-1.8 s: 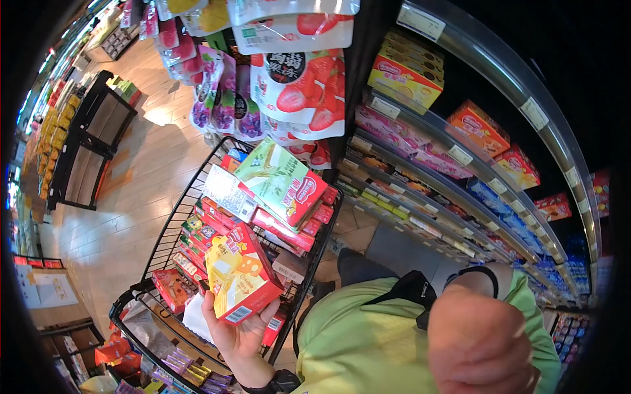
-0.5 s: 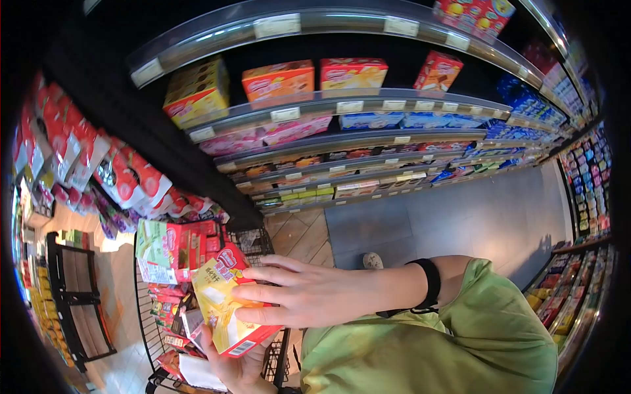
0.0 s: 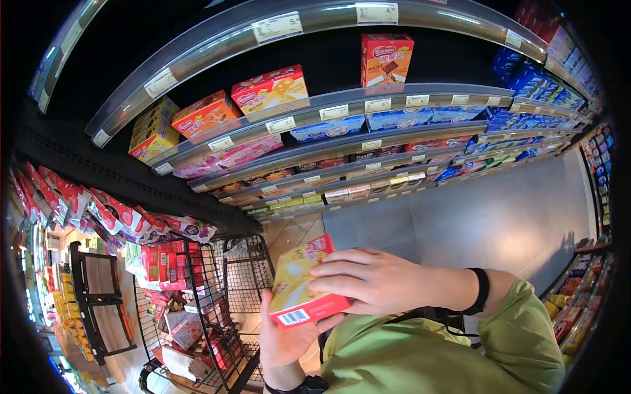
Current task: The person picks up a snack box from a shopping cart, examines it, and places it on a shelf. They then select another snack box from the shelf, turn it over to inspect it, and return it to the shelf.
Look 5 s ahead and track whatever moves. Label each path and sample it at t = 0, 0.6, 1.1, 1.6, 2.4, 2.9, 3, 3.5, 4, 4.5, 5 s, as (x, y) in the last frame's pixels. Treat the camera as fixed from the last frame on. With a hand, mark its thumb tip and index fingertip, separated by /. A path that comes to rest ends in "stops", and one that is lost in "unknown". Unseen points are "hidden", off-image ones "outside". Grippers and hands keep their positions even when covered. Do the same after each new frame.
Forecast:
red and yellow wafer box: (307, 283) (377, 258) (403, 241) (431, 228) (426, 238) (429, 233) (425, 235) (408, 244) (377, 252) (335, 267) (259, 270)
left hand: (257, 290)/(308, 272) (338, 263)/(375, 256) (370, 241)/(397, 242) unknown
right hand: (338, 315)/(314, 288) (407, 279)/(392, 254) (430, 264)/(419, 236) (448, 252)/(442, 224) (448, 258)/(442, 230) (452, 253)/(447, 226) (449, 254)/(442, 228) (434, 261)/(424, 236) (404, 269)/(388, 245) (362, 281)/(341, 259) (288, 289)/(267, 266)

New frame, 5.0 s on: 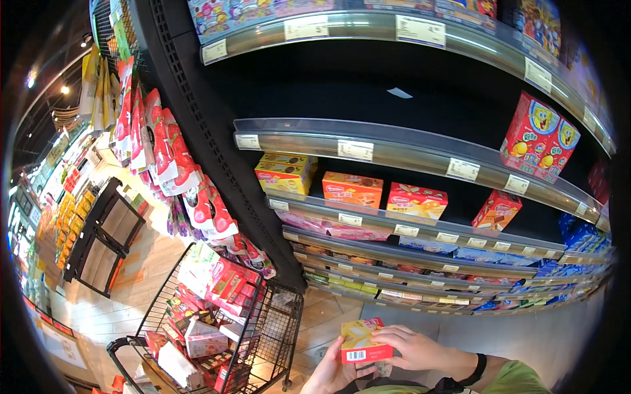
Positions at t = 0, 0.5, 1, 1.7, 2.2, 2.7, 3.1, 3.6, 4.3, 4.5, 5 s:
red and yellow wafer box: (365, 341) (319, 323) (303, 316) (311, 320) (299, 319) (305, 321) (343, 329) (379, 335) (372, 333) (370, 330) (338, 317)
left hand: (341, 336)/(371, 337) (302, 317)/(327, 320) (286, 308)/(310, 314) (296, 310)/(316, 318) (285, 312)/(306, 318) (288, 311)/(312, 320) (318, 314)/(346, 329) (350, 327)/(381, 335) (345, 326)/(375, 332) (341, 322)/(373, 329) (308, 302)/(340, 316)
right hand: (381, 361)/(374, 340) (334, 349)/(326, 326) (313, 341)/(309, 318) (318, 344)/(317, 323) (308, 340)/(305, 320) (313, 343)/(310, 320) (349, 352)/(349, 329) (393, 351)/(390, 330) (387, 350)/(383, 328) (386, 348)/(382, 325) (351, 338)/(351, 313)

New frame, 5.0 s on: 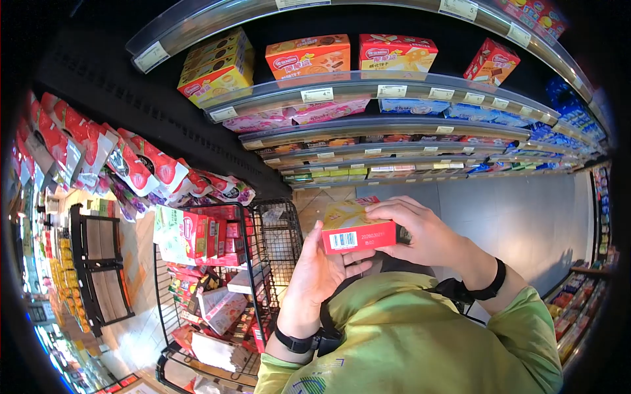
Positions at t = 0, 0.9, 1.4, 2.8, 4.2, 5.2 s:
red and yellow wafer box: (357, 227) (328, 192) (335, 172) (322, 196) (387, 142) (405, 56)
red and yellow wafer box: (396, 56) (395, 55) (419, 84) (403, 54) (412, 33) hidden
left hand: (310, 220)/(356, 222) (304, 207)/(320, 195) (313, 188)/(325, 180) (299, 213)/(313, 199) (366, 165)/(307, 130) (384, 63)/(362, 48)
right hand: (384, 249)/(373, 216) (420, 62)/(416, 33) (440, 83)/(447, 58) (444, 68)/(431, 45) (425, 140)/(411, 105) (433, 50)/(426, 35)

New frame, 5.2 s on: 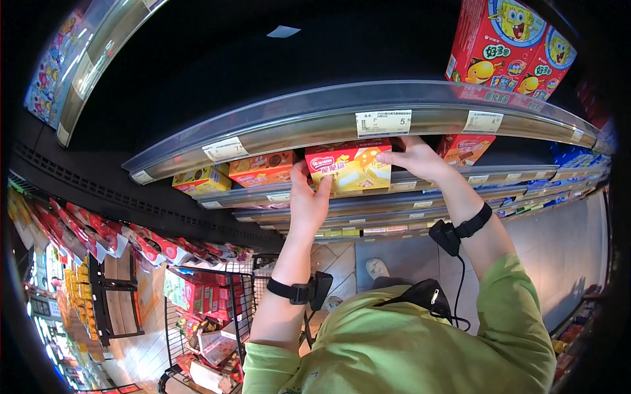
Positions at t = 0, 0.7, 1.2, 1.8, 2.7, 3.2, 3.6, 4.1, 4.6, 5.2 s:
red and yellow wafer box: hidden hidden hidden hidden (215, 307) (215, 307) (216, 310) (205, 327) (216, 340) (255, 309)
right hand: (377, 157)/(380, 130) (376, 161)/(378, 136) (373, 159)/(380, 129) (388, 197)/(378, 179) (249, 325)/(246, 326) (223, 337)/(217, 332) (225, 327)/(215, 321) (206, 338)/(195, 333) (199, 342)/(196, 328) (227, 314)/(224, 304)

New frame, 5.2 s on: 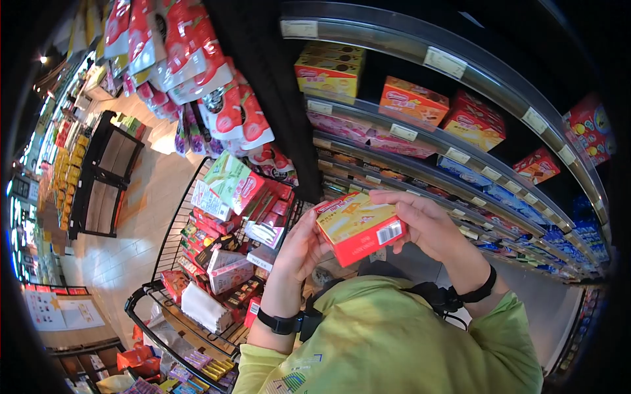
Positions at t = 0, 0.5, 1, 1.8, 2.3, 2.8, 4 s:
red and yellow wafer box: (359, 227) (399, 210) (400, 178) (405, 189) (413, 201) (425, 194) (480, 131)
left hand: (310, 210)/(329, 206) (361, 193)/(375, 193) (395, 203)/(381, 178) (380, 199)/(363, 174) (382, 211)/(382, 187) (385, 204)/(384, 174) (469, 139)/(459, 109)
right hand: (397, 207)/(374, 198) (446, 187)/(425, 180) (433, 200)/(436, 170) (441, 207)/(445, 176) (452, 201)/(441, 172) (464, 203)/(462, 159) (494, 146)/(508, 124)

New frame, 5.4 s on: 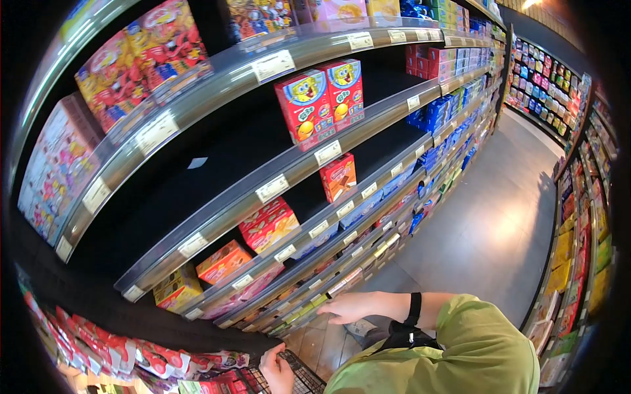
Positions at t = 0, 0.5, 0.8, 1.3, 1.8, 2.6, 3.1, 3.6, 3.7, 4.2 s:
left hand: (280, 357)/(281, 346) outside outside outside outside outside outside outside outside outside
right hand: (331, 322)/(319, 312) (309, 374)/(297, 364) (299, 388)/(286, 379) outside outside outside outside outside outside outside

